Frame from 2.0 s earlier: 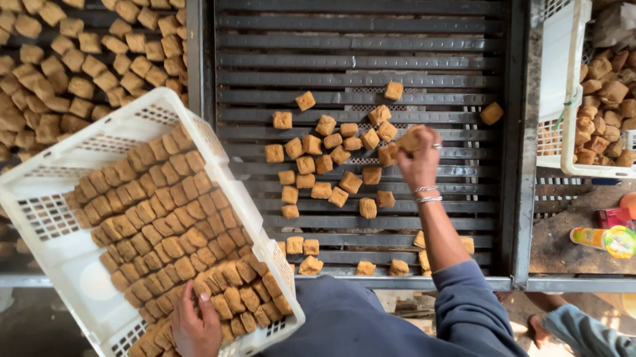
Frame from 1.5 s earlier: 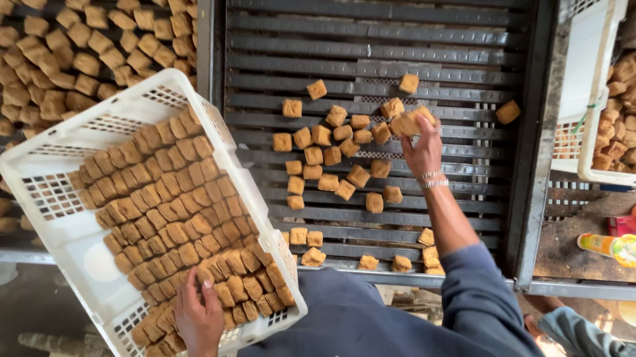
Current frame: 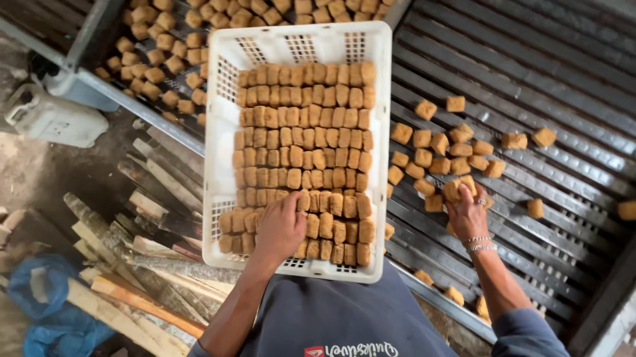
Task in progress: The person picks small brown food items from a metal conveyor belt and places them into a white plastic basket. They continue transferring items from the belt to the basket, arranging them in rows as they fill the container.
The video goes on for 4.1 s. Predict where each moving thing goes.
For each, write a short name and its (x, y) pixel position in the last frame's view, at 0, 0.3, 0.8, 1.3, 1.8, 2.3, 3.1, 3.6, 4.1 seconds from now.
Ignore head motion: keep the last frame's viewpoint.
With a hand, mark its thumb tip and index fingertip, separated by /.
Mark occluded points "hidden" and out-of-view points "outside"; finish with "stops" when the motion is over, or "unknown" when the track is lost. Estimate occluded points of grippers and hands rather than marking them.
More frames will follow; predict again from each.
white plastic basket with rows of fried tofu: (296, 154) (292, 158) (282, 162) (292, 160) (289, 148) (286, 142) (282, 141) (284, 146) (287, 146)
handful of fried tofu cubes: (459, 188) (476, 177) (236, 189) (245, 194) hidden hidden hidden hidden hidden
handful of fried tofu cubes: hidden hidden hidden hidden hidden (467, 224) (483, 221) (453, 197) (450, 201)
left hand: (300, 211)/(297, 192) (307, 226)/(298, 204) (317, 240)/(299, 216) (227, 176)/(235, 193) (243, 180)/(236, 181) (245, 160)/(239, 152) (224, 153)/(224, 148) (228, 157)/(225, 152) (231, 155)/(227, 150)
right hand: (444, 203)/(458, 183) (453, 184)/(497, 167) (268, 201)/(231, 186) (275, 202)/(280, 196) (292, 195)/(285, 176) (453, 225)/(470, 225) (470, 222)/(493, 218) (441, 200)/(467, 197) (437, 212)/(461, 193)

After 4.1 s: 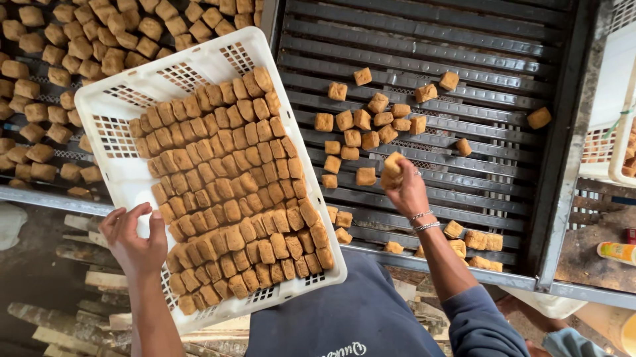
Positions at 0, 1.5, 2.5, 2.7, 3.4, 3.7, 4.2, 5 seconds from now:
white plastic basket with rows of fried tofu: (214, 180) (216, 183) (216, 202) (221, 197) (212, 172) (216, 170) (209, 173) (215, 184)
handful of fried tofu cubes: (393, 171) (351, 118) (245, 199) (236, 195) hidden hidden hidden hidden
handful of fried tofu cubes: hidden hidden hidden hidden hidden (548, 110) (455, 69) (379, 87)
left hand: (156, 216)/(150, 211) (153, 215)/(145, 208) (232, 211)/(236, 206) (231, 209)/(232, 207) (241, 212)/(229, 201) (238, 206)/(226, 203) (236, 208)/(220, 208) (244, 209)/(229, 204)
right hand: (385, 184)/(398, 160) (343, 140)/(353, 117) (280, 208)/(277, 193) (252, 197)/(242, 185) (445, 116)/(449, 105) (538, 120)/(555, 101) (452, 84)/(456, 66) (379, 108)/(379, 82)

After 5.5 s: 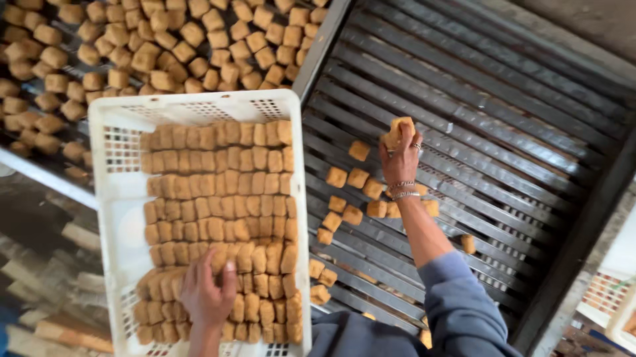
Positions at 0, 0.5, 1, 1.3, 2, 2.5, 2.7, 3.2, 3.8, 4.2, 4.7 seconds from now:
white plastic basket with rows of fried tofu: (204, 230) (207, 235) (196, 248) (172, 272) (193, 262) (203, 238) (199, 240) (203, 226) (204, 224) (208, 218) (209, 219)
handful of fried tofu cubes: (397, 133) (361, 144) (369, 137) (219, 220) (164, 252) hidden hidden hidden hidden hidden hidden
handful of fried tofu cubes: hidden hidden hidden hidden hidden hidden hidden (413, 208) (403, 218) (399, 207) (386, 188)
left hand: (229, 267)/(216, 252) (226, 265)/(212, 251) (208, 279)/(197, 261) (120, 295)/(119, 278) (124, 245)/(149, 264) (172, 256)/(162, 260) (135, 253)/(129, 239) (129, 242)/(124, 235) stops
right hand: (385, 148)/(407, 127) (357, 162)/(359, 136) (356, 155)/(390, 115) (218, 256)/(219, 188) (180, 259)/(187, 252) (283, 231)/(279, 218) (424, 209)/(430, 197) (412, 214)/(421, 204) (401, 221)/(417, 212) (386, 219)/(406, 206) (375, 204)/(383, 187)

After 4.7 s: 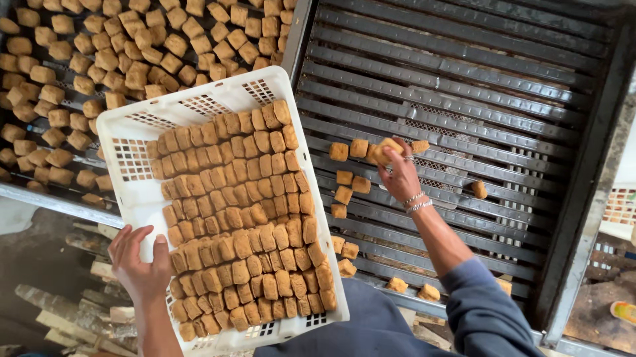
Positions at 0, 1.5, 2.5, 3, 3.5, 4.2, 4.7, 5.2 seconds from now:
white plastic basket with rows of fried tofu: (227, 208) (224, 239) (232, 229) (226, 215) (226, 216) (225, 216) (222, 213) (221, 208)
handful of fried tofu cubes: (388, 151) (245, 221) hidden hidden hidden hidden hidden hidden
handful of fried tofu cubes: hidden hidden (418, 162) (428, 138) (383, 158) (340, 194) (340, 151) (342, 147)
left hand: (159, 241)/(153, 234) (217, 227)/(221, 209) (248, 230)/(238, 211) (246, 223)/(236, 210) stops
right hand: (380, 169)/(385, 149) (248, 228)/(272, 222) (283, 189)/(274, 176) (425, 145)/(431, 130) (382, 170)/(384, 152) (343, 205)/(341, 190) (342, 169)/(344, 150) (343, 167)/(346, 139)

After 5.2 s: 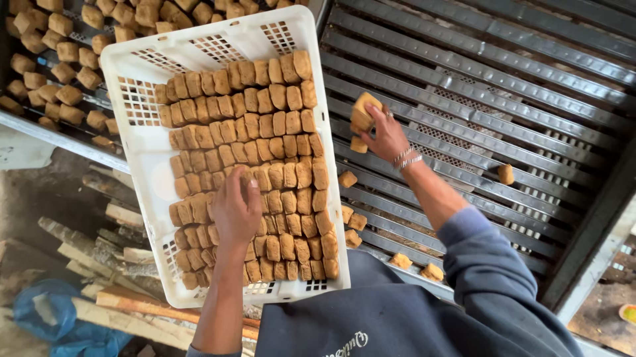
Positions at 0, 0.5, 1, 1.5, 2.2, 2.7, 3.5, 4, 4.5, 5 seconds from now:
white plastic basket with rows of fried tofu: (231, 164) (237, 162) (238, 161) (241, 167) (251, 187) (263, 176) (237, 161) (203, 148) (202, 154) (211, 178)
handful of fried tofu cubes: (366, 112) (356, 211) (349, 214) (409, 207) (153, 198) (155, 208) hidden hidden hidden hidden
small heap of fried tofu cubes: (487, 274) (487, 274) (487, 274) (487, 274) (487, 274) (487, 274) (487, 274) (487, 274) (465, 255) (443, 266)
left hand: (251, 182)/(242, 168) (252, 182)/(243, 166) (252, 180)/(240, 166) (252, 182)/(239, 167) (112, 186)/(110, 178) (153, 162)/(179, 189) (153, 205)/(139, 198) (113, 190)/(107, 184) (120, 212)/(103, 205) (403, 251)/(395, 246)
right hand: (362, 135)/(370, 104) (350, 221)/(357, 201) (346, 224)/(345, 209) (386, 215)/(442, 182) (222, 193)/(195, 146) (201, 190)/(207, 178) (443, 181)/(445, 172) (555, 283)/(561, 279) (468, 248)/(504, 233) (478, 292)/(491, 289)

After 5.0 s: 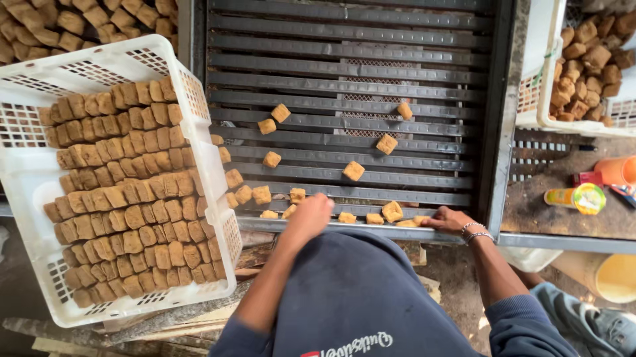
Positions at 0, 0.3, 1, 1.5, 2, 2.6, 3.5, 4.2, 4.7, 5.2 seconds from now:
white plastic basket with rows of fried tofu: (114, 183) (114, 183) (114, 183) (114, 183) (136, 182) (125, 169) (139, 176) (137, 180) (118, 173) (112, 174)
small heap of fried tofu cubes: (390, 214) (370, 213) (365, 171) (372, 109) (372, 109) (372, 109) (372, 109) (372, 109) (374, 106) (375, 104)
left hand: (330, 202)/(325, 202) (348, 218)/(338, 210) (378, 218)/(374, 203) (267, 181)/(270, 169) (132, 278)/(130, 273) (134, 268)/(137, 265) (132, 265)/(138, 265) (133, 267)/(139, 267) (139, 271)/(143, 271) (31, 234)/(35, 230)
right hand: (421, 223)/(435, 219) (380, 218)/(384, 198) (368, 220)/(368, 203) (329, 149)/(330, 132) (188, 171)/(176, 159) (292, 139)/(289, 125) (259, 195)/(246, 190) (300, 214)/(285, 213) (320, 149)/(306, 129) (347, 199)/(346, 192)

